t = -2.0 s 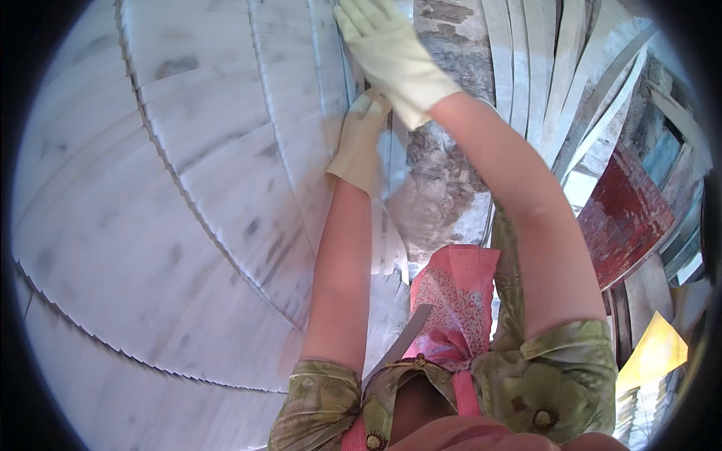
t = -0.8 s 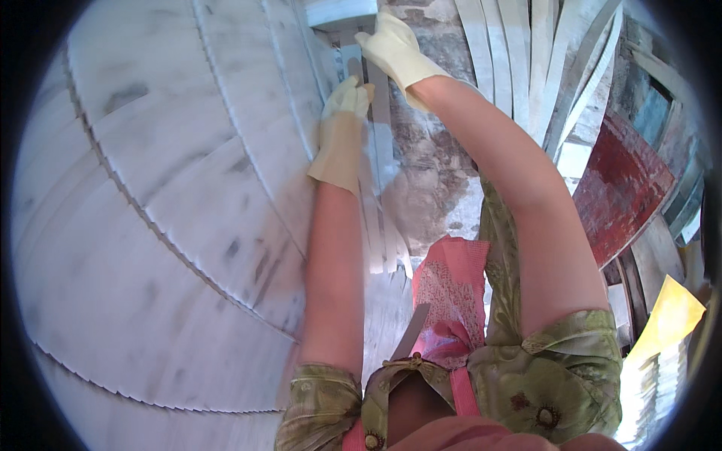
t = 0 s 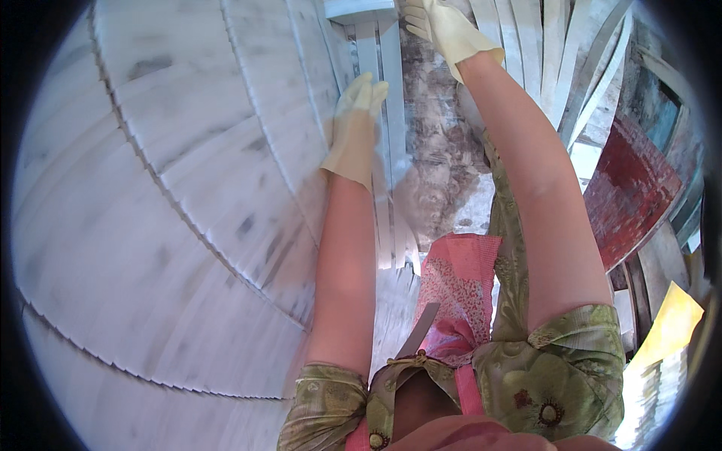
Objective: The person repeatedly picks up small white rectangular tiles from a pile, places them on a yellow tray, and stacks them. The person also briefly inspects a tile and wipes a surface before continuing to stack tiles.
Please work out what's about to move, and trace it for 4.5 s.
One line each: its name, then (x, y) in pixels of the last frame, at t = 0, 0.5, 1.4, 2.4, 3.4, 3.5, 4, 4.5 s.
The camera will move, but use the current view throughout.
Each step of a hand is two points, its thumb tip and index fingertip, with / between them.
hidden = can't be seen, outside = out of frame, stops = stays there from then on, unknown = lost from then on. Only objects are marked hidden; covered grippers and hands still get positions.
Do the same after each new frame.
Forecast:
left hand: (365, 83)/(369, 77) (364, 67)/(369, 64) (331, 11)/(348, 20) (379, 115)/(379, 101) (370, 166)/(370, 153) (383, 193)/(383, 182) (434, 345)/(436, 324) (486, 329)/(483, 311)
right hand: outside/(410, 5) (380, 33)/(386, 14) outside outside (511, 101)/(507, 71) (553, 194)/(555, 188) (509, 291)/(510, 285) (517, 330)/(516, 329)

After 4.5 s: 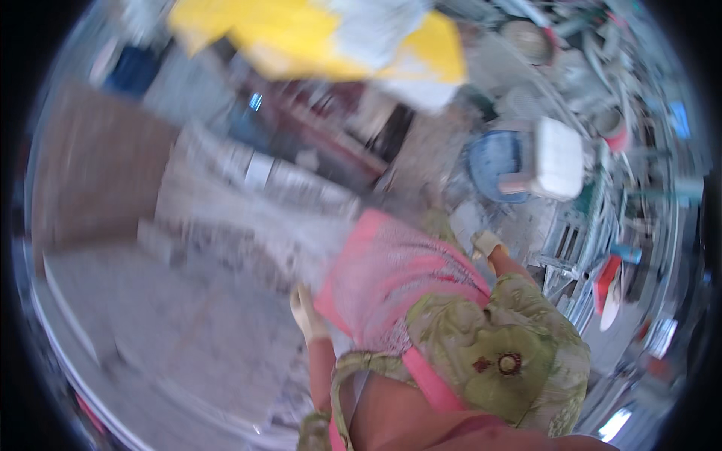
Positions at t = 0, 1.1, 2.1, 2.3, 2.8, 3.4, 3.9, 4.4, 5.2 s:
small stack of white marble tiles: hidden (545, 33) (541, 13) (535, 12) (520, 16) (429, 52) (401, 76) (354, 109) (340, 115)
white marble tiles: hidden hidden hidden hidden hidden hidden hidden (487, 17) (475, 7)
left hand: (300, 284)/(300, 281) (494, 78)/(490, 77) (468, 31)/(461, 32) (462, 35)/(454, 37) (463, 54)/(451, 55) (405, 67)/(383, 76) (390, 78)/(366, 95) (368, 89)/(358, 96) (349, 104)/(346, 110)
right hand: (469, 241)/(474, 241) (509, 117)/(506, 121) (499, 34)/(499, 20) (498, 32)/(493, 19) (487, 15)/(486, 12) (410, 71)/(399, 72) (426, 41)/(411, 38) (492, 32)/(486, 16) (487, 17)/(481, 10)

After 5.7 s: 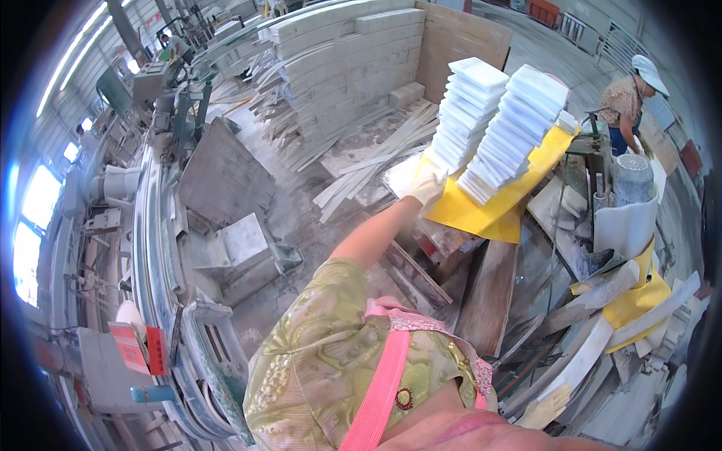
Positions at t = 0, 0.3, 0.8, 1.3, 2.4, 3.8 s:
small stack of white marble tiles: (435, 173) (434, 170) (440, 189) (447, 205) (424, 192) (430, 177)
white marble tiles: (561, 386) (565, 384) (475, 229) hidden hidden hidden
white marble tiles: hidden hidden hidden hidden (566, 375) (533, 272)
left hand: (443, 184)/(433, 186) (442, 179)/(435, 185) (444, 196)/(439, 205) (460, 206)/(448, 207) (437, 185)/(428, 174) (448, 194)/(439, 181)
right hand: (540, 400)/(567, 385) (551, 387)/(567, 383) (480, 227)/(490, 222) (434, 214)/(449, 200) (551, 380)/(574, 369) (541, 278)/(546, 276)

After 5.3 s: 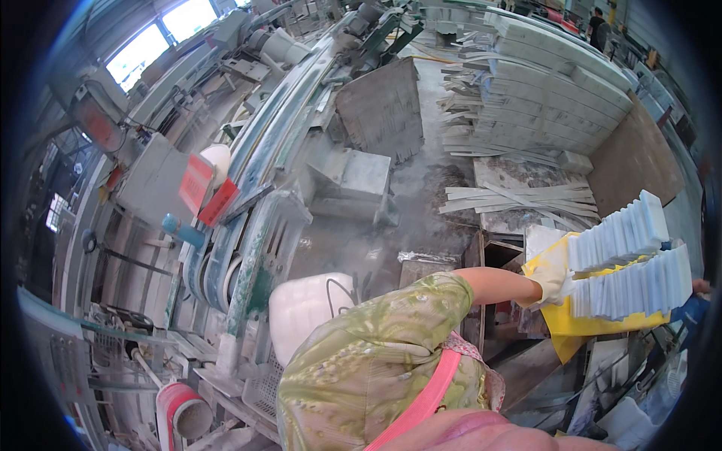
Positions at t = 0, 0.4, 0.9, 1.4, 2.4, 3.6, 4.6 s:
small stack of white marble tiles: (563, 282) (564, 283) (565, 282) (563, 282) (563, 281) (562, 278) (554, 269)
left hand: (556, 304)/(559, 280) (554, 303)/(559, 280) (555, 302)/(560, 279) (556, 298)/(557, 278) (557, 298)/(559, 276) (556, 295)/(554, 278) (560, 282)/(558, 262)

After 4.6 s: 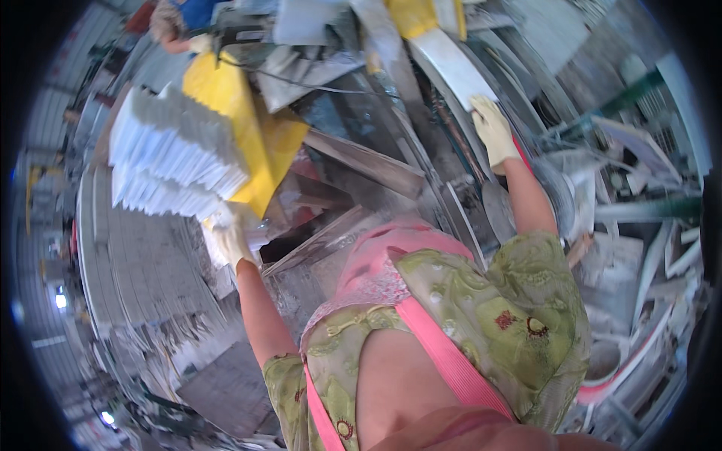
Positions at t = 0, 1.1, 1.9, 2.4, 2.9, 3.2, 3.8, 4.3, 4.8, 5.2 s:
small stack of white marble tiles: (235, 223) (235, 232) (237, 233) (224, 220) (249, 205) (252, 197) (263, 187) (256, 192) (262, 186) (266, 183)
white marble tiles: (478, 98) (454, 71) (452, 66) (326, 140) (254, 185) hidden hidden hidden hidden hidden
left hand: (239, 212)/(228, 220) (237, 222)/(222, 225) (243, 223)/(220, 232) (245, 210)/(228, 204) (254, 199)/(238, 210) (251, 194)/(230, 202) (276, 191)/(233, 193) (275, 198)/(241, 190) stops
right hand: (474, 113)/(472, 100) (455, 82)/(446, 64) (456, 78)/(448, 65) (339, 128)/(332, 113) (258, 198)/(256, 176) (268, 214)/(258, 185) (285, 212)/(280, 185) (281, 221)/(278, 200) (295, 218)/(282, 190) (300, 214)/(288, 178)

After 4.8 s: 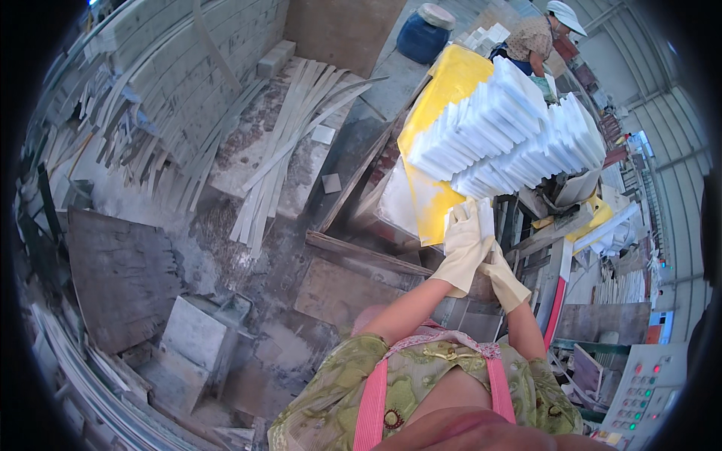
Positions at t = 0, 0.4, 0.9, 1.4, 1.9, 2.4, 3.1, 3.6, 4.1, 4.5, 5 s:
small stack of white marble tiles: (481, 219) (480, 219) (479, 219) (475, 218) (456, 213) (441, 208) (410, 204) (419, 206) (447, 216) (434, 206) (427, 205)
white marble tile: hidden hidden hidden hidden (563, 281) (563, 281) (563, 281) (558, 296) (554, 317) (559, 314) (562, 297)
left hand: (487, 238)/(467, 197) (487, 239)/(468, 199) (485, 239)/(466, 198) (481, 236)/(459, 194) (467, 224)/(441, 184) (447, 213)/(433, 172) (419, 209)/(393, 169) (428, 209)/(407, 173) (455, 216)/(445, 188) (445, 210)/(424, 176) (439, 205)/(419, 173)
right hand: (471, 262)/(476, 234) (466, 260)/(477, 228) (465, 255)/(475, 227) (457, 253)/(470, 225) (452, 254)/(470, 223) (487, 268)/(489, 251) (555, 242)/(562, 241) (546, 261)/(556, 256) (535, 328)/(551, 308) (548, 316)/(555, 306) (548, 297)/(557, 285)

